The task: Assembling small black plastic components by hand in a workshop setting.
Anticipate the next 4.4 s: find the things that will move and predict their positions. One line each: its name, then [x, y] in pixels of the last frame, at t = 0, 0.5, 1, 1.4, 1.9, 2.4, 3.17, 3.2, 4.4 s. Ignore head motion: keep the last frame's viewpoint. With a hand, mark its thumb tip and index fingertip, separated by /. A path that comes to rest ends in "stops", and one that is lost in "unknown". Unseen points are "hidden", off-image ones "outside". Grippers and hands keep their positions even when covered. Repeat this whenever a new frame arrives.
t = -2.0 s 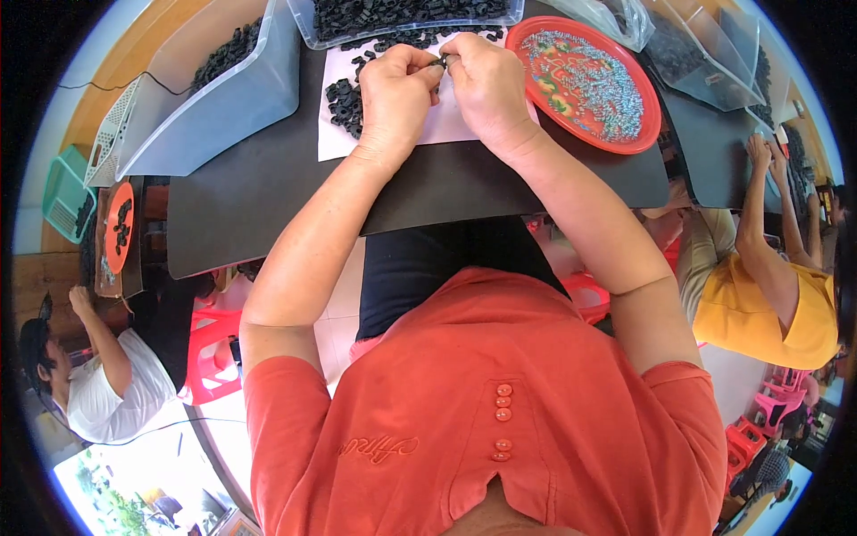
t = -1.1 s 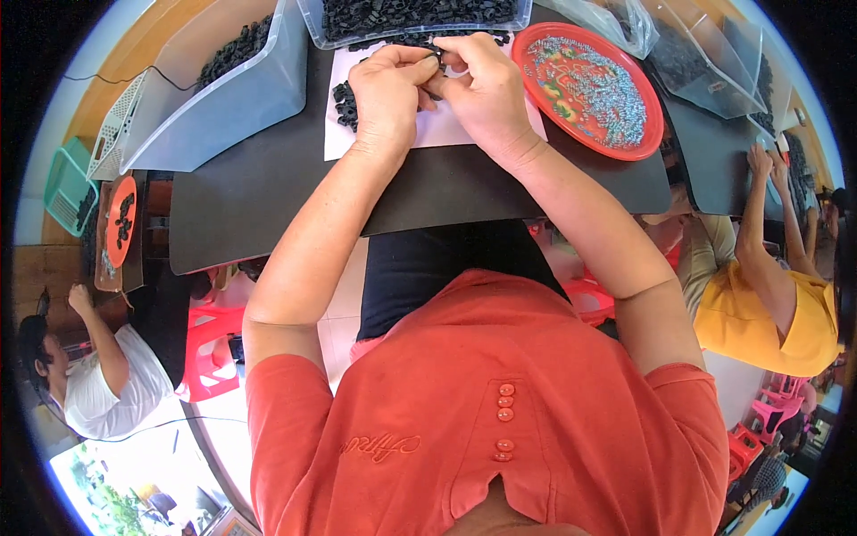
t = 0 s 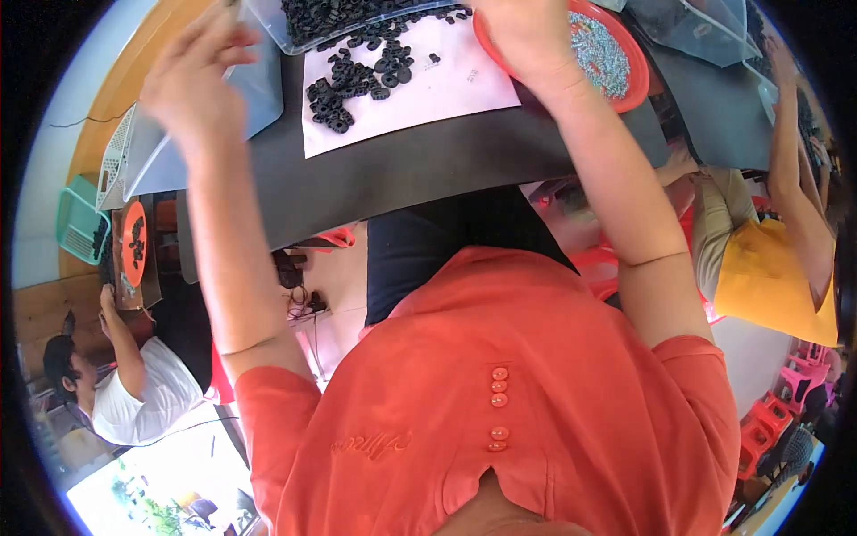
small black plastic component: hidden hidden hidden hidden hidden [390, 68] [400, 44] [403, 43] [395, 51]
left hand: [238, 21]/[239, 19] [473, 82]/[461, 70] [459, 66]/[456, 59] [431, 24]/[441, 28] [402, 88]/[378, 88] [376, 65]/[384, 57] [389, 48]/[402, 48] [387, 45]/[401, 46] [389, 54]/[394, 50]
right hand: outside outside [510, 26]/[505, 20] [458, 33]/[452, 30] [415, 8]/[417, 10] [412, 47]/[412, 47] [406, 50]/[394, 37] [406, 50]/[394, 37] [440, 55]/[436, 51]

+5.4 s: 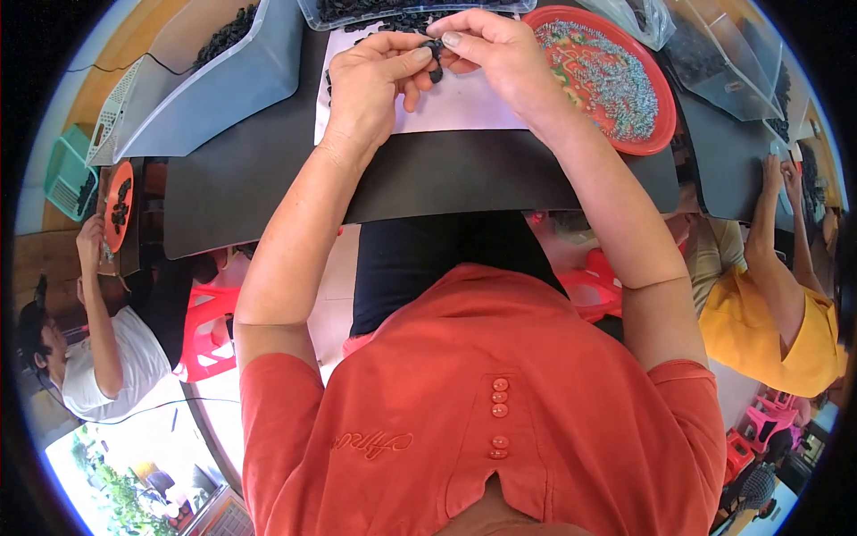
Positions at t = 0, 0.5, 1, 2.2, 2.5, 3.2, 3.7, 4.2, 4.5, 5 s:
small black plastic component: [433, 47] [433, 47] [433, 52] [435, 57] [436, 59] [431, 51] [439, 48] [429, 51] outside hidden
left hand: [427, 51]/[430, 48] [425, 50]/[428, 47] [424, 55]/[427, 51] [434, 65]/[431, 60] [434, 66]/[433, 62] [429, 58]/[425, 55] [423, 46]/[425, 47] [415, 46]/[416, 50] outside [451, 70]/[446, 59]
right hand: [447, 37]/[435, 38] [444, 34]/[443, 43] [443, 42]/[439, 48] [448, 55]/[443, 52] [450, 57]/[445, 53] [435, 61]/[446, 53] [433, 58]/[448, 46] [421, 66]/[434, 54] [494, 0]/outside [495, 9]/outside

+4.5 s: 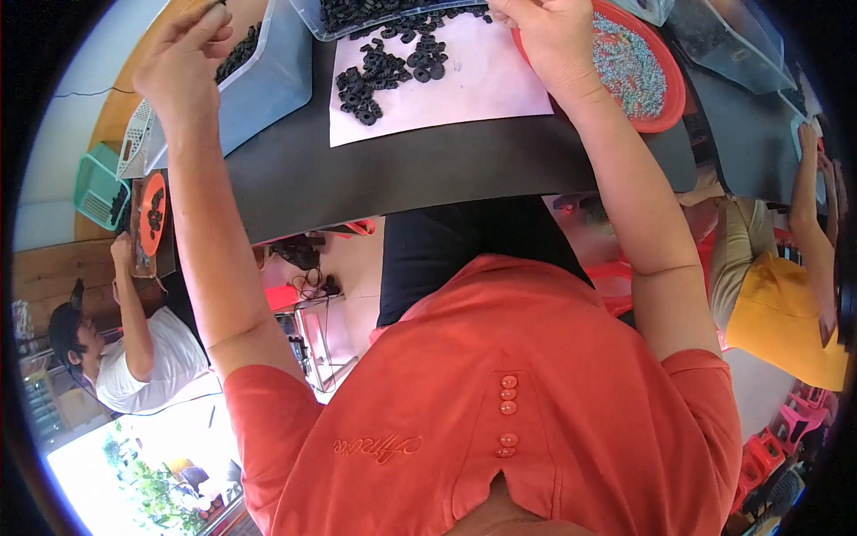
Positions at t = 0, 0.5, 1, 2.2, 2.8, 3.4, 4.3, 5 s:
small black plastic component: hidden hidden hidden [452, 45] [425, 38] [413, 37] [392, 35] [431, 41]
left hand: [216, 15]/[220, 8] [459, 65]/[452, 55] outside/[442, 16] [447, 46]/[450, 48] [410, 37]/[419, 40] [410, 38]/[412, 38] [386, 35]/[393, 33] [423, 42]/[427, 37]
right hand: outside [486, 3]/outside [465, 15]/[466, 7] [463, 33]/[467, 34] [443, 47]/[429, 28] [454, 51]/[464, 46] [398, 100]/[390, 95] [440, 26]/[438, 30]

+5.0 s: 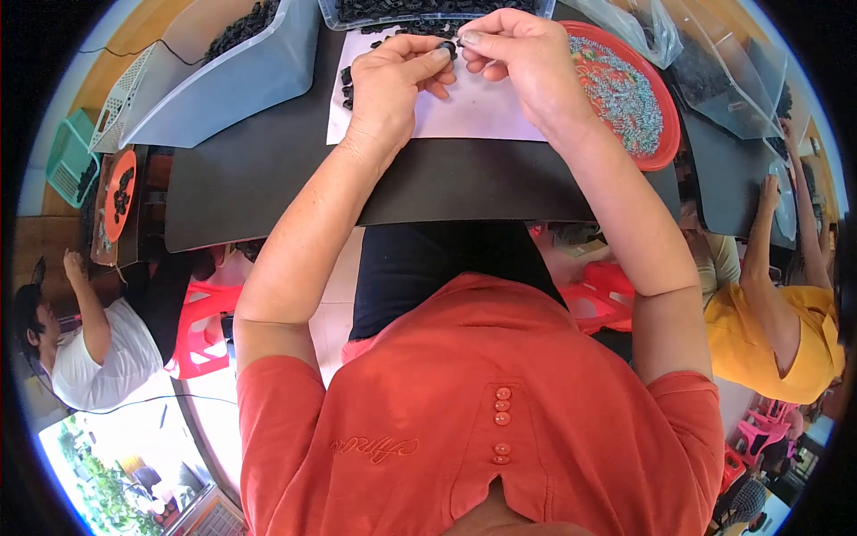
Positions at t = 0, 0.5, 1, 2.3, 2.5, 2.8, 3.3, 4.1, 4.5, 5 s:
left hand: [440, 49]/[443, 44] [445, 56]/[446, 54] [445, 59]/[446, 59] [444, 70]/[447, 68] [443, 70]/[445, 69] [445, 70]/[444, 69] [446, 71]/[444, 68] [441, 63]/[438, 58] [434, 50]/[437, 49] [445, 61]/[449, 66]
right hand: [463, 36]/[460, 39] [461, 39]/[458, 47] [463, 45]/[457, 53] [465, 61]/[451, 63] [467, 62]/[454, 63] [465, 63]/[454, 65] [464, 68]/[464, 64] [455, 68]/[464, 65] [449, 68]/[454, 47] [450, 73]/[462, 53]

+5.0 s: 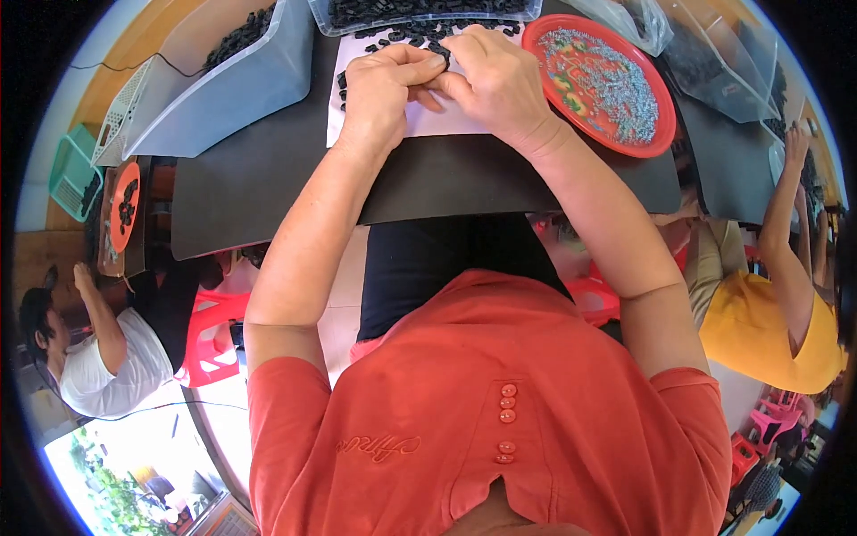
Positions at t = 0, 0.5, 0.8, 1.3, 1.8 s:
left hand: [438, 60]/[442, 64] [440, 62]/[442, 68] [446, 67]/[447, 71] [432, 43]/[447, 60] [431, 45]/[453, 53]
right hand: [443, 71]/[454, 50] [438, 79]/[451, 52] [448, 72]/[455, 49] [445, 64]/[459, 43] [440, 55]/[452, 29]

